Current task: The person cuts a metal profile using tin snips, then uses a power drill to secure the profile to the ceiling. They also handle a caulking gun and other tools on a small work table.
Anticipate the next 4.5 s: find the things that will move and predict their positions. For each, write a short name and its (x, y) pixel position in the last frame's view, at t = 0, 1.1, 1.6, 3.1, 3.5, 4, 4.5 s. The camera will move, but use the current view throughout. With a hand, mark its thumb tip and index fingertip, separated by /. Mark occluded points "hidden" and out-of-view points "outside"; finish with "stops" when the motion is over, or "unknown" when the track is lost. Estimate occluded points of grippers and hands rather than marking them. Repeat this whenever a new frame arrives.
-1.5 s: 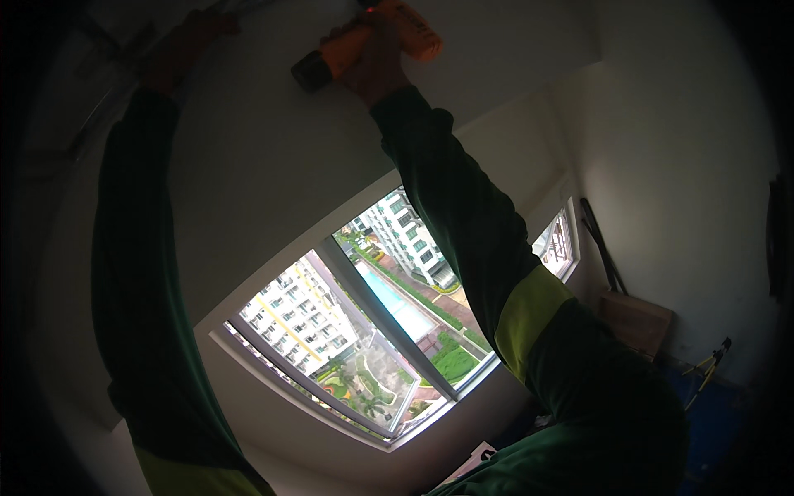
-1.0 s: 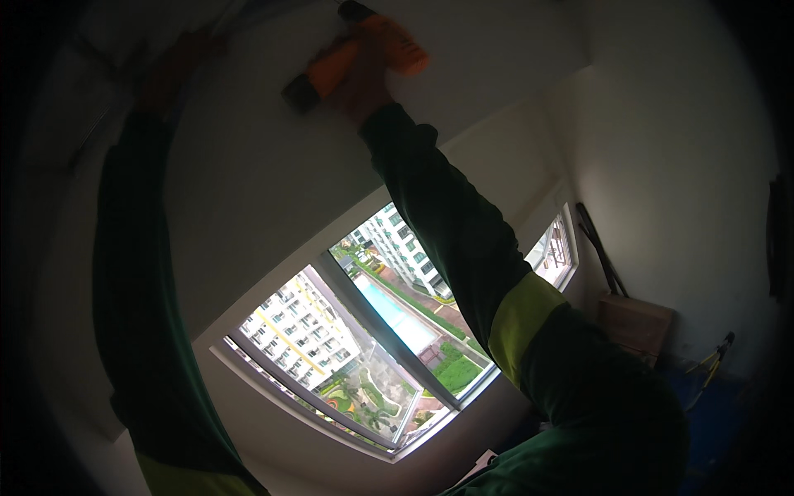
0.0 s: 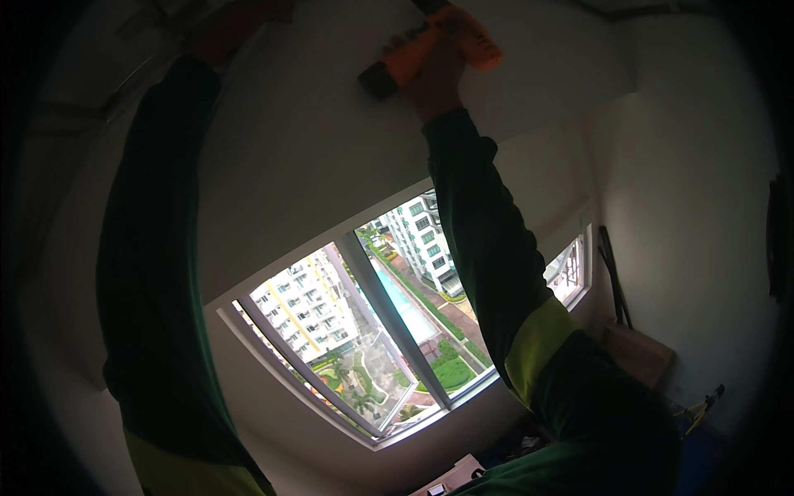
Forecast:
orange cordless drill: (434, 43) (425, 43) (424, 45) (413, 41) (415, 44) (411, 39) (409, 36)
left hand: (282, 14)/(261, 6) (294, 14)/(260, 7) (293, 16)/(283, 10) (273, 17)/(277, 23) (276, 18)/(286, 21) (283, 7)/(272, 11) (288, 19)/(270, 9)
right hand: (447, 20)/(424, 27) (414, 20)/(409, 22) (414, 20)/(408, 23) (405, 15)/(400, 18) (409, 18)/(402, 22) (410, 8)/(399, 13) (414, 11)/(400, 16)

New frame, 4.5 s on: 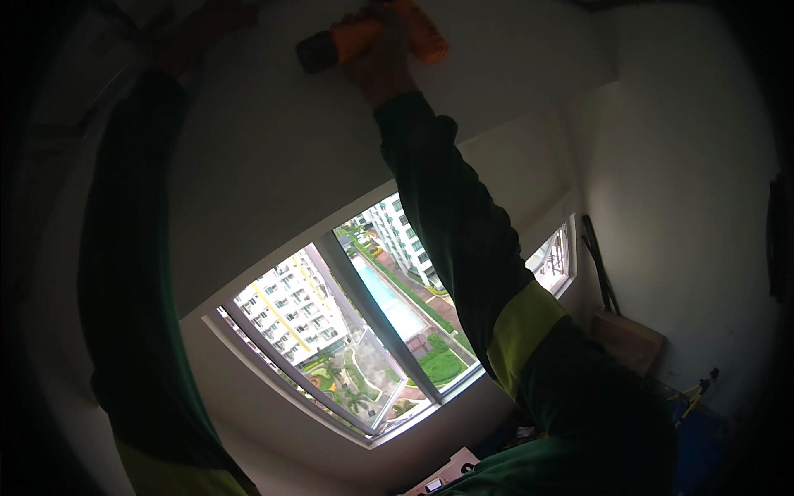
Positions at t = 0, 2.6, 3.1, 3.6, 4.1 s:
orange cordless drill: (377, 31) (559, 234) (590, 253) (608, 269) (609, 276)
right hand: (382, 6)/(368, 12) (541, 237)/(531, 226) (577, 251)/(566, 245) (594, 264)/(590, 259) (592, 273)/(590, 265)

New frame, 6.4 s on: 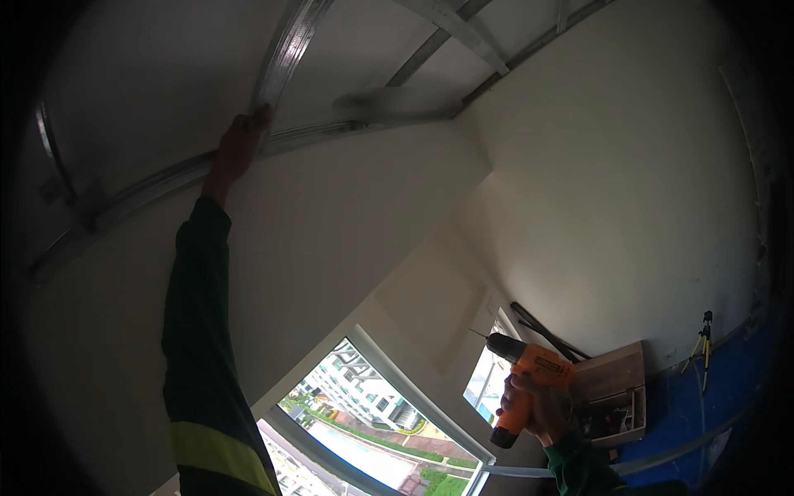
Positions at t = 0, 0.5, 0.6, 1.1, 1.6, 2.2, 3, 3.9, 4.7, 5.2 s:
orange cordless drill: (530, 376) (448, 321) (423, 305) (312, 214) (304, 221) (293, 217) (294, 217) (283, 216) (280, 214) (275, 217)
silver metal profile: (288, 50) (270, 81) (266, 92) hidden hidden hidden hidden hidden hidden hidden
left hand: (267, 109)/(256, 119) (267, 117)/(260, 115) (265, 119)/(265, 114) (264, 119)/(264, 115) (256, 124)/(252, 120) (283, 119)/(270, 130) (281, 116)/(271, 126) (280, 116)/(268, 128) (276, 115)/(272, 121) (273, 119)/(270, 122)
right hand: (515, 378)/(514, 376) (428, 332)/(424, 327) (400, 314)/(397, 309) (292, 203)/(290, 204) (282, 212)/(281, 212) (278, 205)/(273, 207) (276, 206)/(274, 205) (271, 200)/(266, 200) (270, 198)/(263, 199) (264, 198)/(258, 200)

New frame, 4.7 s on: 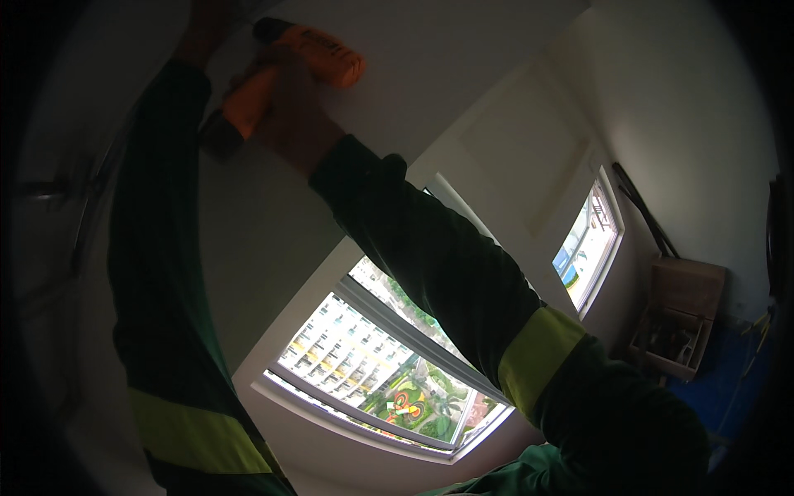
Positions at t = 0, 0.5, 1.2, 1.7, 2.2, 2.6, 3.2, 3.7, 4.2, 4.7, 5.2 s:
orange cordless drill: (289, 64) (282, 71) (280, 72) (281, 72) (283, 71) (283, 69) (283, 67) (280, 74) (275, 73) (268, 53) (269, 58)
right hand: (267, 52)/(262, 57) (259, 56)/(254, 61) (260, 52)/(255, 60) (267, 50)/(257, 53) (269, 46)/(258, 52) (267, 48)/(257, 54) (268, 42)/(253, 51) (266, 47)/(256, 52) (264, 48)/(252, 53) (255, 33)/(239, 43) (259, 33)/(244, 41)

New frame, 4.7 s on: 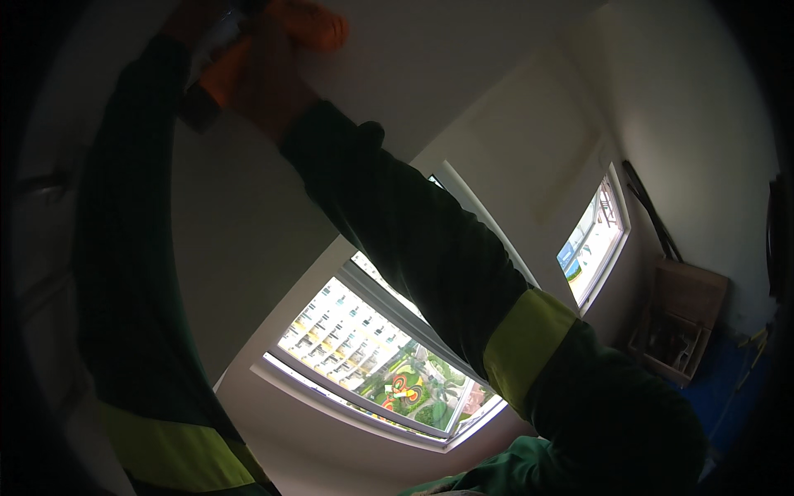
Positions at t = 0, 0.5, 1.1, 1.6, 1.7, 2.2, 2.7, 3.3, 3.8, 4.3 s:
orange cordless drill: (270, 35) (272, 39) (277, 45) (283, 41) (287, 38) (290, 49) (274, 53) (272, 53) (275, 57) (278, 62)
right hand: (257, 14)/(240, 25) (261, 14)/(246, 22) (261, 20)/(246, 30) (281, 13)/(264, 21) (284, 9)/(266, 15) (276, 23)/(261, 31) (264, 30)/(253, 39) (264, 23)/(245, 36) (263, 28)/(250, 40) (266, 36)/(255, 46)

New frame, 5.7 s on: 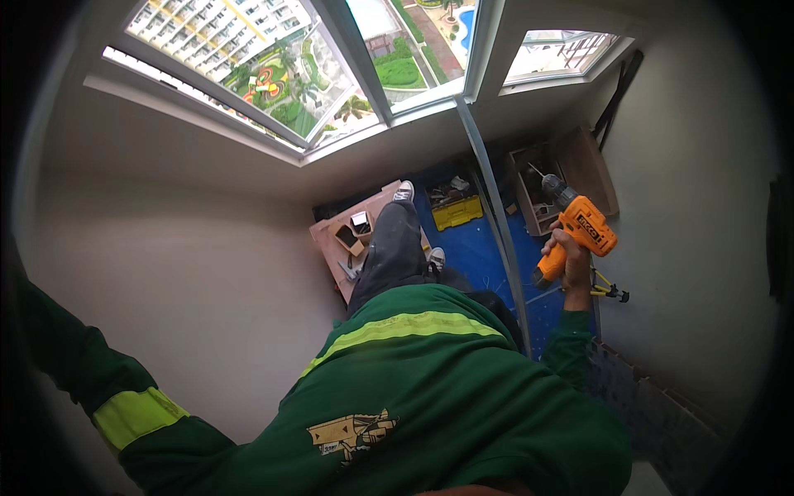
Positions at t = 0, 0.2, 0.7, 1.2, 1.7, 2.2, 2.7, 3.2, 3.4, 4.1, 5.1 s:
orange cordless drill: (578, 227) (527, 216) (451, 240) (436, 245) (423, 241) (387, 227) stops
black hand rivet gun: hidden hidden hidden hidden hidden hidden hidden hidden hidden (464, 344) (434, 268)
right hand: (556, 231)/(557, 224) (514, 228)/(515, 224) (461, 256)/(466, 249) (446, 264)/(455, 262) (433, 258)/(440, 247) (396, 223)/(394, 215) (415, 246)/(412, 229) (468, 334)/(475, 332) (460, 357)/(465, 356) (454, 360)/(457, 361) (428, 283)/(430, 284)

